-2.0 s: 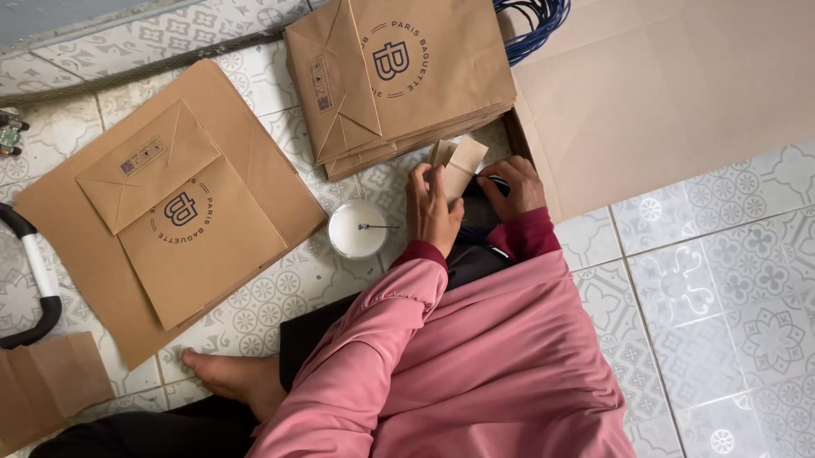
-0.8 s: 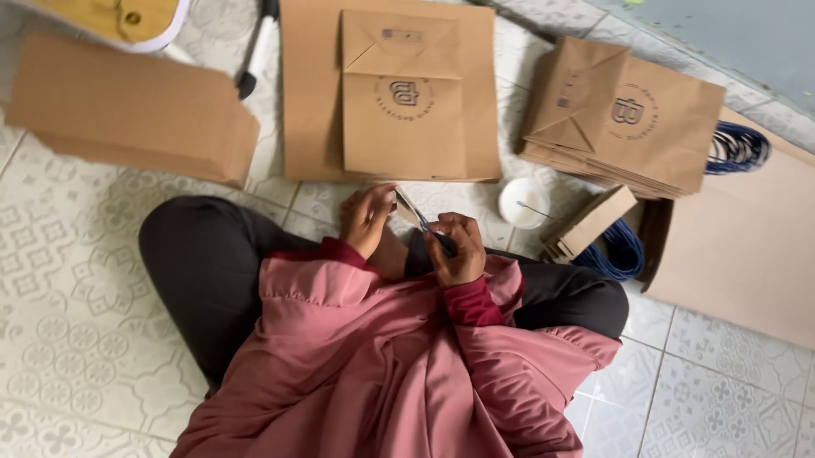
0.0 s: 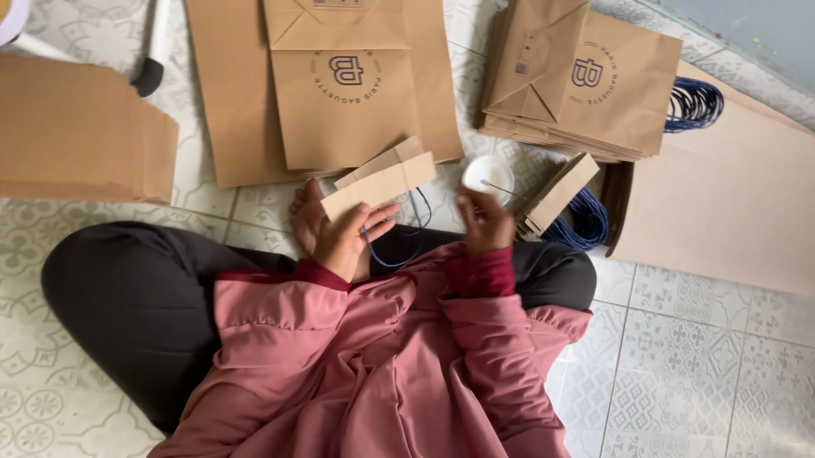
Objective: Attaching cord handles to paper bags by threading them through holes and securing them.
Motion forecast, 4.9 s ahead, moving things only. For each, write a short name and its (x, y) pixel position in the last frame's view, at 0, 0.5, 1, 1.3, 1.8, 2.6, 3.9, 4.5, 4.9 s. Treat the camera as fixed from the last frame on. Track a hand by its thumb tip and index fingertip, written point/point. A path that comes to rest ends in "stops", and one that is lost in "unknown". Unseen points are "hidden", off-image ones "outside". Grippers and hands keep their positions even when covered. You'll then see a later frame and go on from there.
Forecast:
paper strip with blue cord handle: (379, 186) (382, 188) (386, 185) (387, 185) (395, 187) stops
thin glue applicator stick: (498, 188) (497, 192) (481, 208) (484, 202) (418, 197) (457, 183) (434, 192) (432, 192) (448, 186)
left hand: (368, 209)/(371, 198) (382, 218)/(380, 198) (388, 213)/(385, 192) (388, 212)/(386, 189) stops
right hand: (459, 198)/(466, 190) (512, 201)/(512, 196) (487, 217)/(489, 217) (498, 212)/(496, 216) (441, 213)/(437, 213) (471, 203)/(469, 200) (452, 209)/(448, 214) (453, 213)/(449, 218) (464, 207)/(460, 210)

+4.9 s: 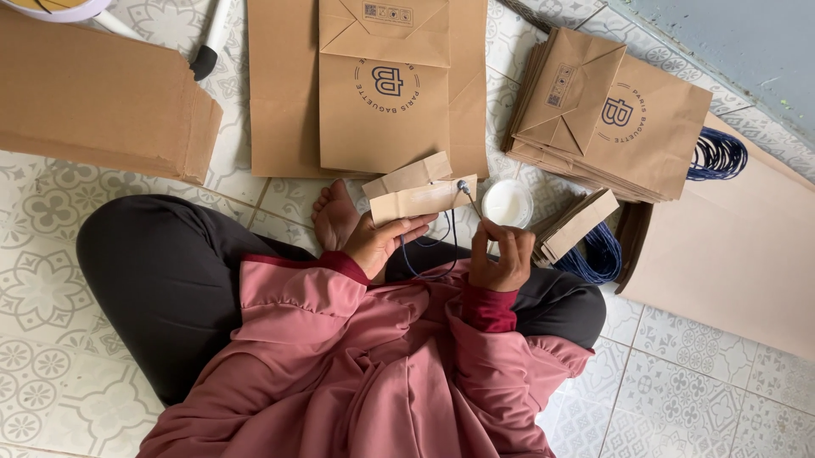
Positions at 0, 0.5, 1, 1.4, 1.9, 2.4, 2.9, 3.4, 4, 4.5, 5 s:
paper strip with blue cord handle: (423, 198) (425, 199) (422, 197) (419, 196) (414, 195) (406, 199) (407, 189) (410, 189) (405, 187) stops
paper strip with blue cord handle: (407, 174) (407, 175) (408, 174) (408, 173) (408, 172) (405, 174) (416, 166) stops
thin glue applicator stick: (472, 202) (453, 205) (443, 215) (441, 215) (468, 205) (455, 207) (443, 204) (428, 209) (436, 208) (444, 209) (450, 210)
left hand: (413, 223)/(417, 196) (415, 222)/(418, 196) (412, 221)/(416, 198) (408, 222)/(413, 200) (397, 216)/(418, 195) (399, 219)/(415, 207) (364, 197)/(429, 195) (409, 215)/(431, 204) (402, 219)/(419, 205) stops
right hand: (486, 225)/(482, 227) (473, 224)/(470, 230) (466, 233)/(465, 231) (464, 228)/(461, 230) (487, 220)/(484, 222) (466, 225)/(466, 226) (454, 229)/(458, 226) (442, 228)/(445, 226) (454, 226)/(455, 227) (460, 230)/(459, 239) (460, 233)/(461, 239)

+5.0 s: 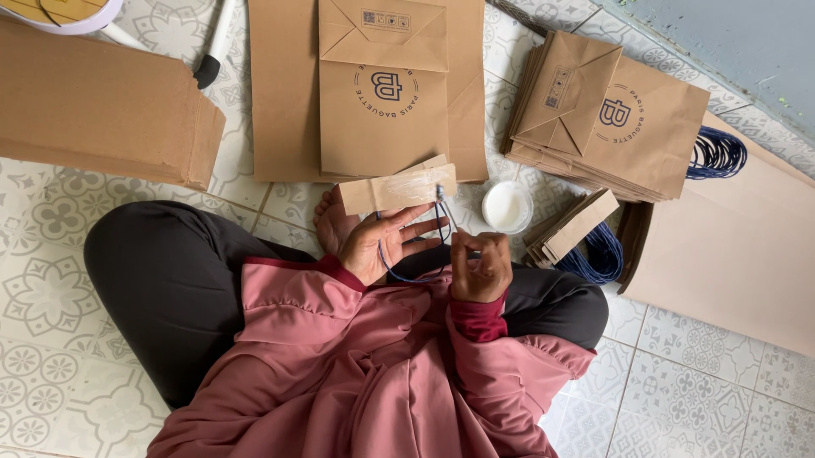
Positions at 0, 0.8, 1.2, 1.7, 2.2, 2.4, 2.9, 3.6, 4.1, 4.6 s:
paper strip with blue cord handle: (397, 188) (399, 188) (402, 190) (406, 190) (408, 187) (411, 189) (410, 190) (413, 198) (414, 195) (421, 195)
paper strip with blue cord handle: (419, 165) (419, 165) (419, 166) (417, 166) (418, 164) (417, 165) (416, 167) (419, 171) (414, 171) (404, 176)
thin glue applicator stick: (448, 211) (452, 211) (435, 215) (436, 212) (445, 213) (426, 218) (435, 217) (504, 223) (502, 223) (404, 213)
left hand: (402, 222)/(408, 212) (398, 223)/(396, 210) (403, 225)/(409, 205) (407, 226)/(420, 207) (394, 210)/(427, 201) (396, 211)/(429, 203) (396, 213)/(427, 202) (400, 216)/(411, 223) (401, 212)/(416, 218) (411, 224)/(425, 219)
right hand: (459, 234)/(460, 239) (467, 233)/(468, 233) (451, 238)/(451, 241) (456, 235)/(454, 235) (461, 231)/(464, 230) (445, 236)/(445, 236) (451, 234)/(451, 235) (516, 233)/(519, 228) (513, 233)/(517, 231) (423, 233)/(425, 237)

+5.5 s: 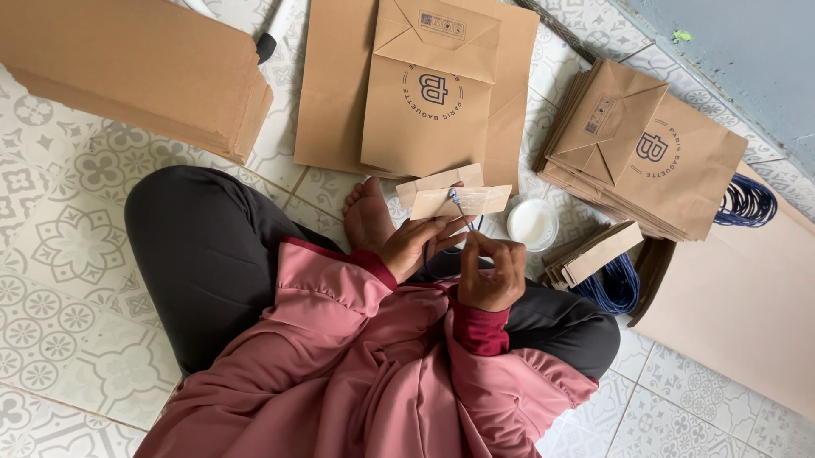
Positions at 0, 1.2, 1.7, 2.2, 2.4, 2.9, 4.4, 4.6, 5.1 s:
thin glue applicator stick: (462, 212) (466, 213) (461, 215) (432, 221) (444, 220) (428, 218) (441, 223) (474, 217) (440, 217)
left hand: (447, 223)/(465, 219) (448, 222)/(465, 211) (445, 224)/(460, 199) (440, 230)/(438, 254) (446, 225)/(454, 232) (443, 234)/(443, 252) (443, 239)/(463, 216) (443, 234)/(464, 210) (441, 217)/(454, 212)
right hand: (474, 235)/(473, 237) (477, 234)/(476, 235) (474, 236)/(473, 235) (442, 237)/(439, 240) (466, 236)/(463, 239) (441, 236)/(444, 240) (461, 238)/(464, 244) (491, 232)/(495, 242) (451, 233)/(456, 244)

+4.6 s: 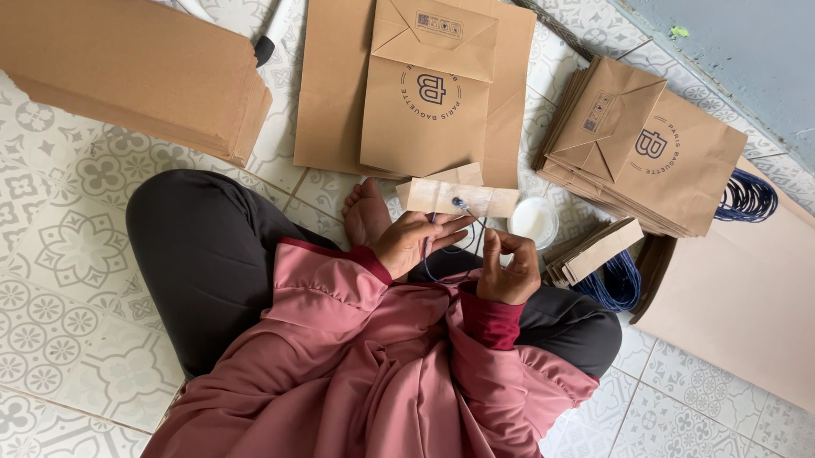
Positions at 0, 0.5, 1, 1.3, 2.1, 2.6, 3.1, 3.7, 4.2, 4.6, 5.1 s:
paper strip with blue cord handle: (462, 198) (461, 193) (459, 189) (463, 192) (463, 192) (464, 195) (462, 193) (453, 184) (510, 184) (578, 185) (568, 183)
paper strip with blue cord handle: (446, 176) (450, 172) (456, 169) (453, 172) (457, 170) (455, 172) (457, 171) (449, 179) (442, 186) (444, 188) (441, 194)
thin glue applicator stick: (472, 215) (438, 215) (441, 214) (443, 215) (460, 211) (449, 213) (453, 214) (526, 236) stops
left hand: (443, 232)/(463, 208) (440, 215)/(452, 210) (438, 212)/(451, 205) (442, 215)/(451, 210) (440, 213)/(453, 208) (442, 217)/(449, 214) (441, 214)/(451, 210) (430, 210)/(440, 195) (439, 214)/(451, 184) (419, 231)/(424, 184) (437, 233)/(442, 223)
right hand: (490, 229)/(494, 239) (450, 230)/(455, 241) (451, 233)/(452, 236) (465, 229)/(463, 231) (476, 224)/(479, 229) (470, 224)/(472, 231) (472, 227)/(472, 232) (537, 231)/(546, 220) (492, 228)/(498, 218) (568, 242)/(568, 238) (558, 241)/(558, 240)

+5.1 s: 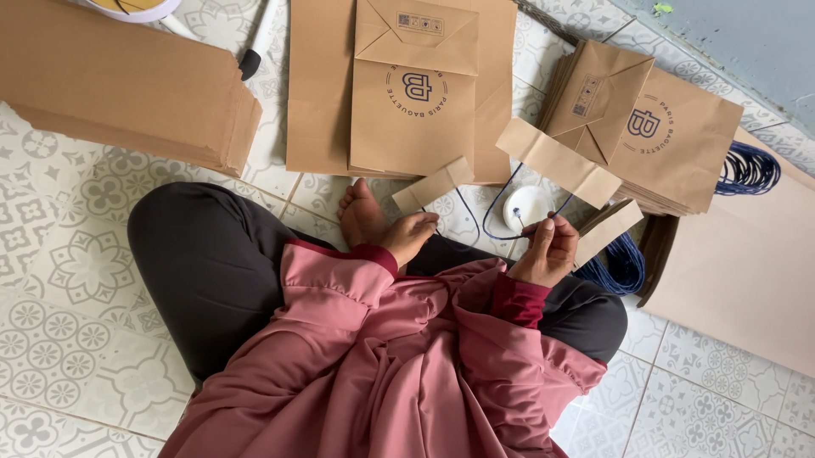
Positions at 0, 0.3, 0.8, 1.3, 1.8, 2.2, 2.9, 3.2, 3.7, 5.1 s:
paper strip with blue cord handle: (558, 163) (558, 165) (433, 167) (427, 175) (422, 160) (419, 166) stops
paper strip with blue cord handle: (433, 184) (423, 211) stops
left hand: (434, 225)/(439, 215) (403, 205)/(401, 198) (395, 158)/(396, 142) (396, 138)/(395, 146) (400, 145)/(403, 150) (396, 153)/(397, 154) (393, 162)/(393, 164) stops
right hand: (552, 222)/(553, 221) (550, 220)/(551, 219) (463, 223)/(465, 223) (456, 210)/(457, 206) (446, 195)/(449, 191) (441, 197)/(443, 189) (440, 198)/(441, 190) (440, 199)/(440, 189) (441, 199)/(441, 183) (443, 199)/(441, 181)

